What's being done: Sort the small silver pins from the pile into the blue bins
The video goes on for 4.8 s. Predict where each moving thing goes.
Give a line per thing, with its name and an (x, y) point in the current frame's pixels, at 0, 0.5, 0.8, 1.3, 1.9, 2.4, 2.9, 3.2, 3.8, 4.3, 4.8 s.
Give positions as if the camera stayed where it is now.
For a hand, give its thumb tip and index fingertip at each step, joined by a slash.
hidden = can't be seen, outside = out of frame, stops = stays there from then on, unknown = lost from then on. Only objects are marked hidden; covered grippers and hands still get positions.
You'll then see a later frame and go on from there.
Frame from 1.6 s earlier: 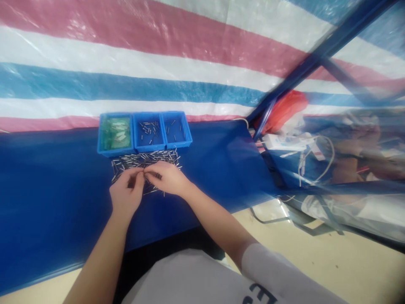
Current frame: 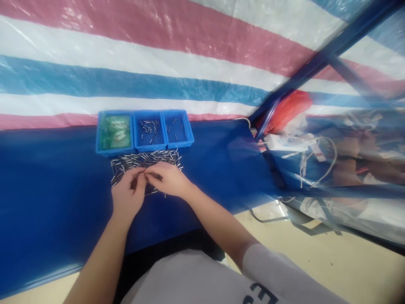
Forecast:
right hand: (148, 176)/(146, 179) (148, 175)/(144, 178) (148, 176)/(144, 178) (148, 176)/(142, 175) stops

